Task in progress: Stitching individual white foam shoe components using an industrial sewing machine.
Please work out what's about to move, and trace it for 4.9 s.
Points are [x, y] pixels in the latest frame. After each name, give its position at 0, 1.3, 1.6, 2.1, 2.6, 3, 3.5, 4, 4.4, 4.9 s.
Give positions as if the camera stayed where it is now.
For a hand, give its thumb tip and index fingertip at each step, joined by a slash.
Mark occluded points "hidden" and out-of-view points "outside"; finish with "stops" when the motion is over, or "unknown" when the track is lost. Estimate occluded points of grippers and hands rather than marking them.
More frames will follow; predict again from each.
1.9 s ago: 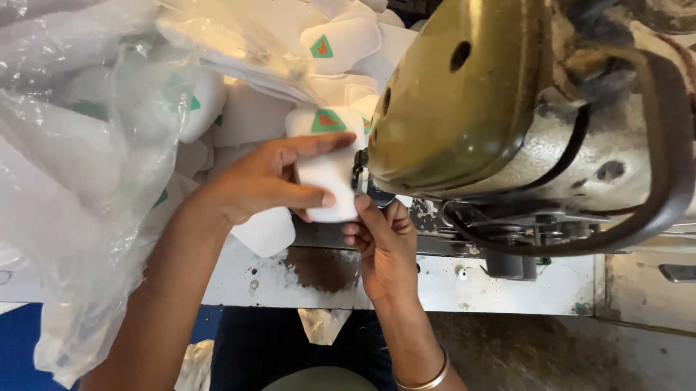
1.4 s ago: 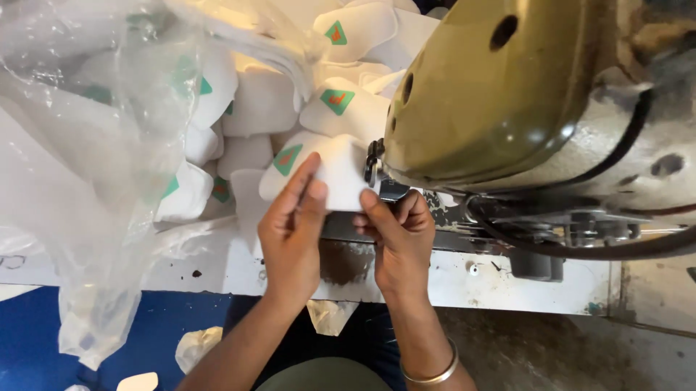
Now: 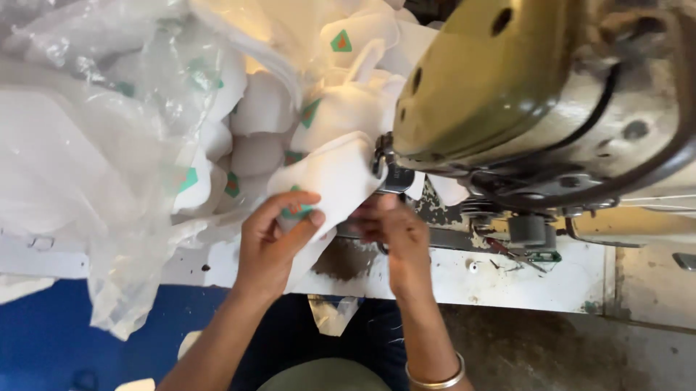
white foam shoe tongue with green logo: [324, 182] [343, 141] stops
white foam shoe tongue with green logo: [308, 250] [292, 226] [285, 235] [298, 234] [313, 258] [388, 247] [371, 250] [373, 250] [377, 255] [331, 284]
clear plastic bag of foam pieces: [109, 141] [109, 141] [109, 141] [109, 141] [109, 141] [109, 141] [36, 69] [34, 67] [64, 102] [64, 102]
left hand: [319, 219]/[314, 198] [318, 250]/[314, 226] [293, 275]/[291, 252] [303, 249]/[270, 207] [307, 267]/[295, 249] [305, 215]/[308, 178] [276, 83]/[272, 91] [286, 71]/[286, 77] [336, 257]/[322, 218] [332, 285]/[340, 252]
right hand: [402, 197]/[379, 211] [437, 192]/[461, 175] [380, 101]/[398, 56] [385, 236]/[401, 208] [387, 249]/[396, 231] [393, 246]/[389, 232] [376, 244]/[376, 239] [376, 246]/[376, 240] [395, 244]/[379, 237] [357, 294]/[351, 275]

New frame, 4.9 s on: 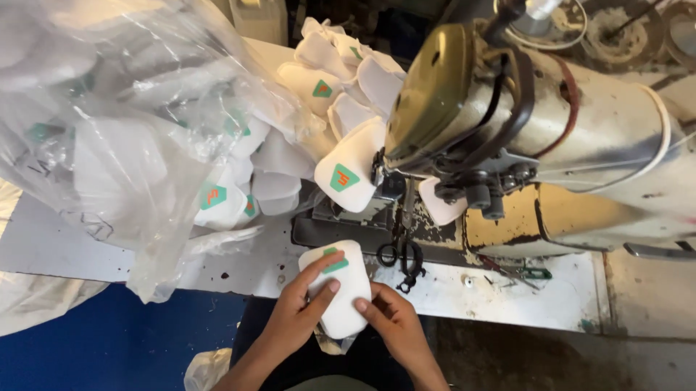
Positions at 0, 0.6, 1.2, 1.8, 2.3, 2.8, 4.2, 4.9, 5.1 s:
white foam shoe tongue with green logo: [337, 288] [350, 297] [348, 231] [345, 192] [348, 186] [339, 164] [346, 179] stops
left hand: [338, 288]/[346, 261] [353, 323]/[369, 298] [386, 260]/[372, 211] [361, 226]/[361, 175] [352, 209]/[364, 162] [357, 193]/[359, 149] [358, 200]/[357, 174] [294, 183]/[266, 169] [286, 178]/[275, 169]
right hand: [359, 304]/[354, 290] [383, 305]/[375, 297] [387, 226]/[393, 217] [570, 250]/[589, 257] [378, 204]/[388, 219] [377, 197]/[393, 215] [555, 244]/[586, 257] [454, 271]/[464, 267] [367, 291]/[371, 283]

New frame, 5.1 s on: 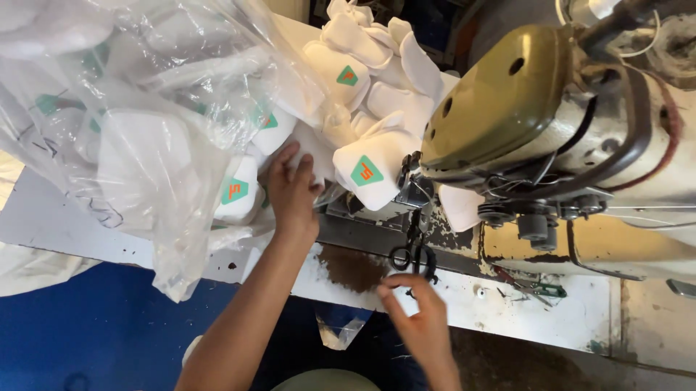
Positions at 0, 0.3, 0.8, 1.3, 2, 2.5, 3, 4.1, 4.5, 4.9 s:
white foam shoe tongue with green logo: [308, 154] [337, 256] [363, 283] [373, 206] [372, 193] [381, 166] [350, 168] [374, 183] [379, 170] [379, 170]
white foam shoe tongue with green logo: hidden hidden hidden hidden hidden hidden hidden hidden [310, 109] [290, 137]
left hand: [310, 163]/[297, 152] [333, 277]/[329, 259] [381, 322]/[392, 290] [409, 243]/[398, 194] [390, 234]/[393, 180] [381, 195]/[403, 148] [390, 207]/[373, 160] [391, 206]/[383, 175] [363, 168]/[359, 145] [296, 178]/[293, 158]
right hand: [389, 288]/[393, 280] [387, 288]/[382, 275] [400, 298]/[397, 280] [416, 205]/[434, 213] [600, 265]/[639, 276] [408, 200]/[422, 216] [410, 202]/[425, 218] [599, 248]/[628, 270] [607, 270]/[636, 283] [457, 267]/[471, 264]

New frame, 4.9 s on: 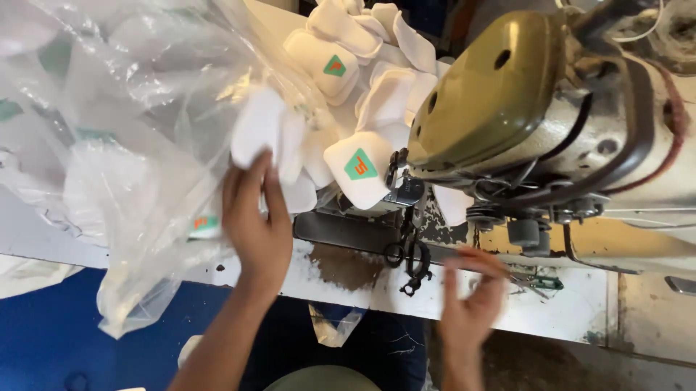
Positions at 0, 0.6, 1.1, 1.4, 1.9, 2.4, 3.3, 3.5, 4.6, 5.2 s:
white foam shoe tongue with green logo: [266, 133] [338, 294] [350, 291] [361, 284] [364, 194] [364, 180] [353, 143] [336, 171] [361, 178] [360, 159]
left hand: [275, 176]/[271, 155] [335, 295]/[338, 263] [345, 303]/[357, 290] [375, 326]/[383, 289] [389, 237]/[376, 177] [370, 228]/[379, 168] [373, 198]/[380, 139] [364, 204]/[346, 164] [370, 212]/[363, 185] [312, 205]/[305, 182]
right hand: [448, 266]/[463, 262] [363, 300]/[358, 273] [378, 310]/[378, 291] [399, 287]/[391, 278] [419, 208]/[442, 205] [591, 251]/[615, 264] [391, 197]/[406, 219] [389, 202]/[406, 218] [470, 237]/[493, 227] [611, 270]/[658, 286]

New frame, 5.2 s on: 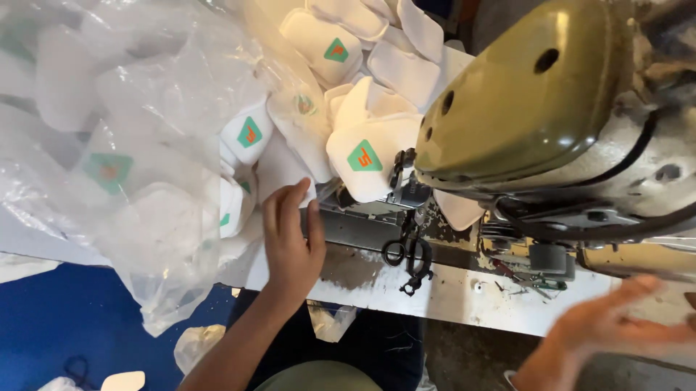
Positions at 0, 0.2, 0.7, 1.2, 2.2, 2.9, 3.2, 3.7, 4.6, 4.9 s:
white foam shoe tongue with green logo: [283, 172] [284, 169] [339, 294] [351, 287] [363, 183] [368, 159] [364, 148] [337, 175] [350, 177] [375, 158]
left hand: [317, 202]/[309, 176] [301, 209]/[287, 175] [307, 293]/[310, 250] [359, 325]/[371, 293] [390, 238]/[384, 168] [367, 206]/[389, 138] [367, 194]/[390, 139] [335, 193]/[317, 165] [374, 204]/[363, 172] [383, 184]/[386, 158]
right hand: [649, 280]/outside [617, 292]/[644, 298] [354, 301]/[370, 258] [391, 299]/[381, 284] unknown

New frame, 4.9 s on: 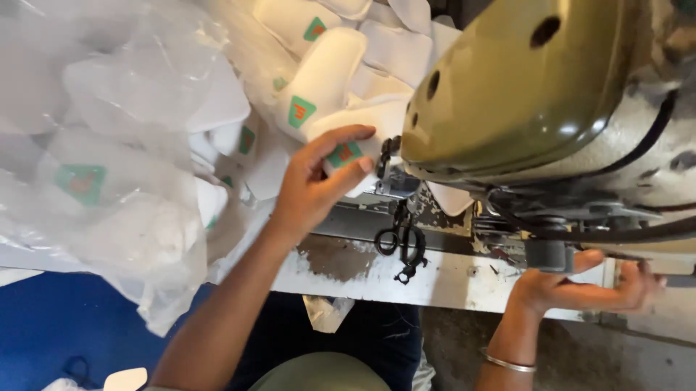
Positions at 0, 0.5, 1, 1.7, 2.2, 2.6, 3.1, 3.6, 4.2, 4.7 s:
white foam shoe tongue with green logo: hidden [281, 162] [328, 271] [340, 216] [342, 173] [342, 173] [350, 128] [308, 176] [335, 181] [353, 137]
left hand: [370, 171]/[371, 142] [294, 160]/[259, 138] [319, 308]/[290, 259] [383, 264]/[366, 206] [363, 225]/[365, 155] [352, 229]/[362, 157] [355, 180]/[371, 106] [305, 194]/[285, 165] [362, 229]/[348, 190] [366, 169]/[373, 138]
right hand: [614, 254]/[645, 264] [497, 251]/[515, 268] [361, 272]/[354, 255] [384, 219]/[384, 204] unknown

